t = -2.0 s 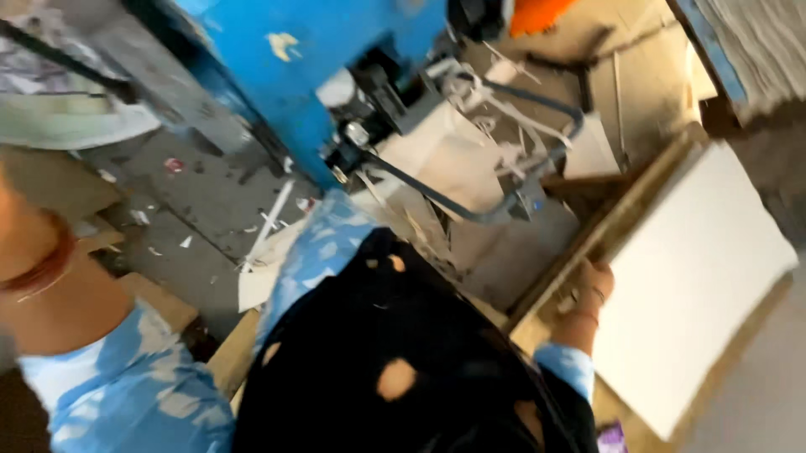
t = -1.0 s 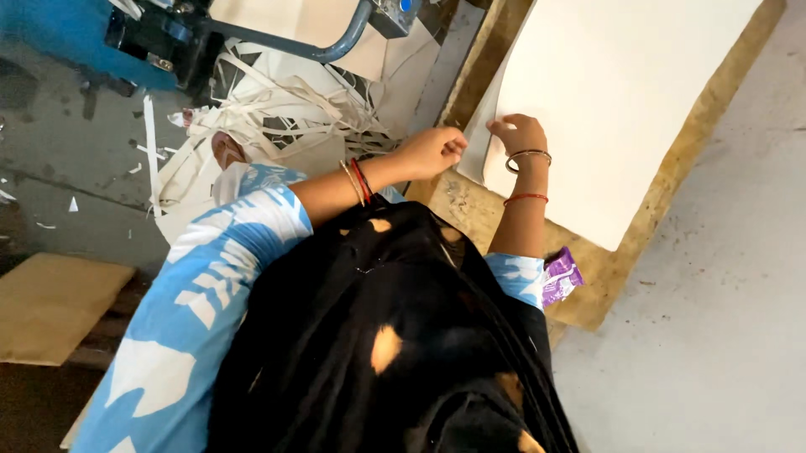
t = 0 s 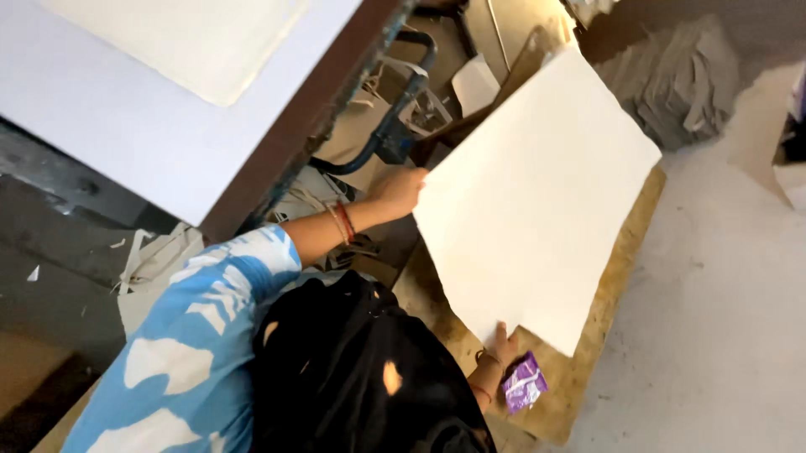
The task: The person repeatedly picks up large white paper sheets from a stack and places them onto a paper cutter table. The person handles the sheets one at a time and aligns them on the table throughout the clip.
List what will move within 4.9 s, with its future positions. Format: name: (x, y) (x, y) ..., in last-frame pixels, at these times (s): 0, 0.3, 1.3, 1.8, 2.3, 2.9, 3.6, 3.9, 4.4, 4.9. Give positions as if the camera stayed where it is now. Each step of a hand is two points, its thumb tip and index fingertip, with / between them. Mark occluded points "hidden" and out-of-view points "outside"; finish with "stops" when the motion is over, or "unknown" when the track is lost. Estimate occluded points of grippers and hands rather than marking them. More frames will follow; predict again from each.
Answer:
large white paper sheet: (535, 195) (517, 126) outside outside outside outside outside outside hidden hidden
large white paper sheet: hidden (552, 231) (552, 231) (552, 231) (570, 239) (578, 247) (579, 226) (562, 220) (453, 44) outside
left hand: (421, 183)/(421, 185) (387, 100)/(389, 103) (44, 13)/(23, 17) outside unknown
right hand: (510, 321)/(518, 322) (500, 284)/(505, 279) (354, 189)/(368, 173) (462, 264)/(478, 270) (474, 252)/(493, 257) (485, 253)/(500, 255) (570, 325)/(575, 327) (525, 342)/(521, 345) (487, 232)/(485, 222) (351, 143)/(372, 129)

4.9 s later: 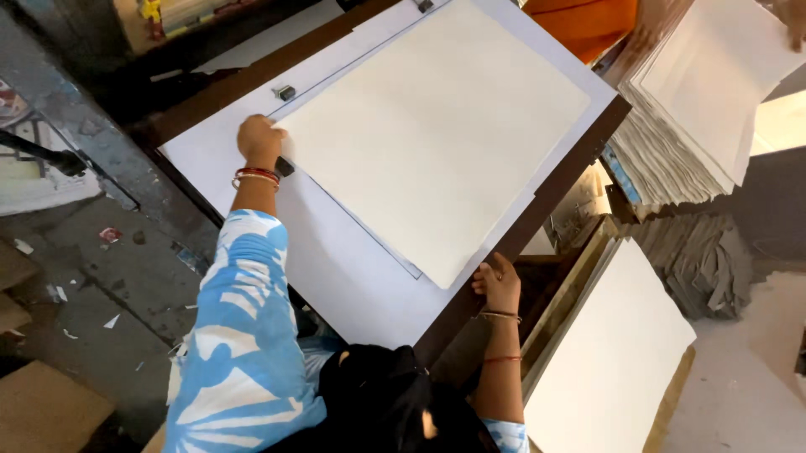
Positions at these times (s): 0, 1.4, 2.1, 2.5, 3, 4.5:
large white paper sheet: (435, 136) (387, 199) hidden hidden hidden hidden
large white paper sheet: (613, 352) (648, 371) (652, 386) (652, 385) (656, 390) (508, 138)
right hand: (483, 265)/(497, 253) (564, 371)/(570, 382) (563, 376)/(577, 385) (546, 374)/(563, 387) (553, 381)/(562, 389) (512, 273)/(509, 267)

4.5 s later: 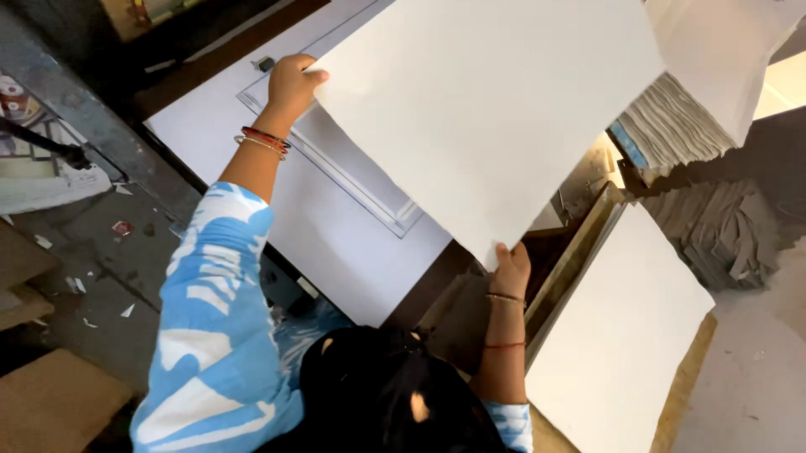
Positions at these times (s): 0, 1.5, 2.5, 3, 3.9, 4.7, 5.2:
large white paper sheet: (491, 101) (432, 150) hidden hidden hidden hidden hidden
large white paper sheet: (620, 337) (637, 335) (645, 361) (625, 326) (604, 175) (397, 85) (373, 118)
left hand: (328, 77)/(325, 77) (380, 170)/(378, 135) (536, 361)/(534, 348) (486, 322)/(493, 324) (488, 108)/(488, 108) (240, 85)/(228, 86) (173, 73)/(146, 39)
right hand: (502, 246)/(500, 241) (532, 328)/(551, 342) (544, 342)/(560, 348) outside (585, 330)/(592, 316) (456, 251)/(457, 242) (517, 323)/(529, 332)

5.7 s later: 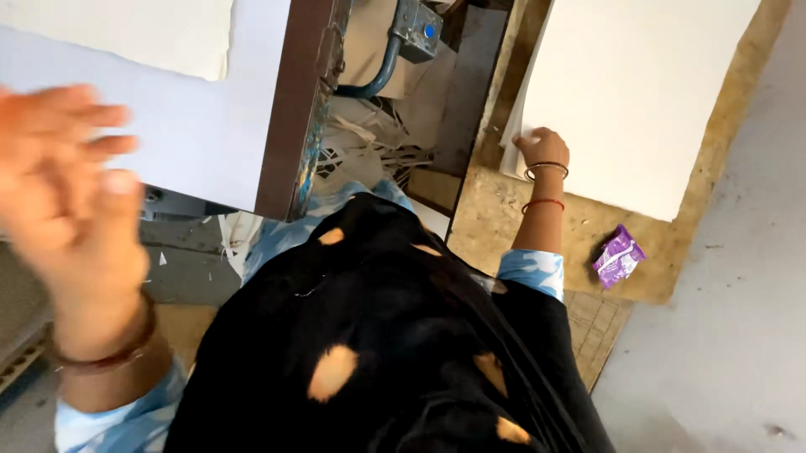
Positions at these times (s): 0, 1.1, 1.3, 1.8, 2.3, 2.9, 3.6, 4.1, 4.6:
large white paper sheet: (632, 86) (636, 84) (634, 87) (632, 88) (628, 48) outside outside outside outside
left hand: (185, 169)/(99, 105) (510, 146)/(508, 131) (512, 147)/(510, 131) (499, 145)/(492, 117) (483, 146)/(490, 139) outside outside outside outside
right hand: (516, 140)/(535, 138) (522, 120)/(532, 119) (518, 120)/(531, 118) (512, 122)/(528, 118) (629, 188)/(630, 188) (582, 175)/(587, 161) (332, 54)/(335, 50) (333, 69)/(336, 60) (499, 125)/(528, 127)

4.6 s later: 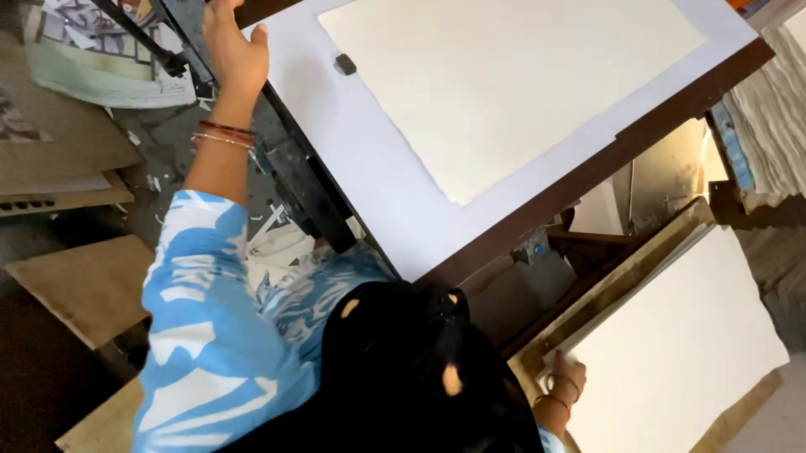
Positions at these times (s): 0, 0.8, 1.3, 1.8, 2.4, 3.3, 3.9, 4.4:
large white paper sheet: (674, 352) (717, 353) (726, 365) (729, 355) (730, 353) (699, 344) (616, 96) (488, 60)
left hand: (261, 30)/(241, 4) (555, 293)/(571, 276) (564, 333)/(569, 328) (550, 340)/(551, 330) (555, 347)/(556, 332) (522, 277)/(522, 276) (443, 31)/(441, 26) (343, 39)/(330, 33)
right hand: (560, 347)/(577, 364) (582, 326)/(585, 338) (577, 328)/(585, 340) (578, 328)/(583, 332) (573, 326)/(581, 332) (566, 449)/(561, 452) (567, 266)/(568, 255) (499, 235)/(497, 232)

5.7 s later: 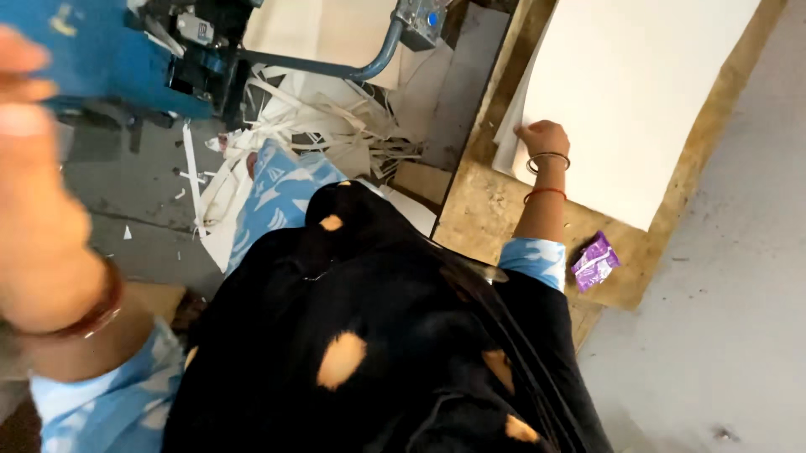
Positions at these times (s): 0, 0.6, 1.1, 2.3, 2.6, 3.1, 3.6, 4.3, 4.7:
large white paper sheet: (632, 88) (649, 97) (647, 89) (651, 64) (645, 59) (641, 66) (640, 62) (630, 60) (617, 84)
left hand: (112, 116)/(67, 63) (505, 147)/(508, 136) (524, 161)/(518, 157) (486, 144)/(486, 130) (497, 149)/(500, 144) (497, 149)/(491, 143) (491, 159)/(501, 149) (440, 120)/(436, 96) (442, 109)/(441, 111)
right hand: (513, 129)/(528, 133) (525, 120)/(539, 127) (518, 118)/(531, 125) (508, 113)/(521, 125) (503, 113)/(518, 123) (502, 120)/(516, 128) (541, 138)/(541, 140) (592, 220)/(607, 224) (585, 233)/(596, 223)

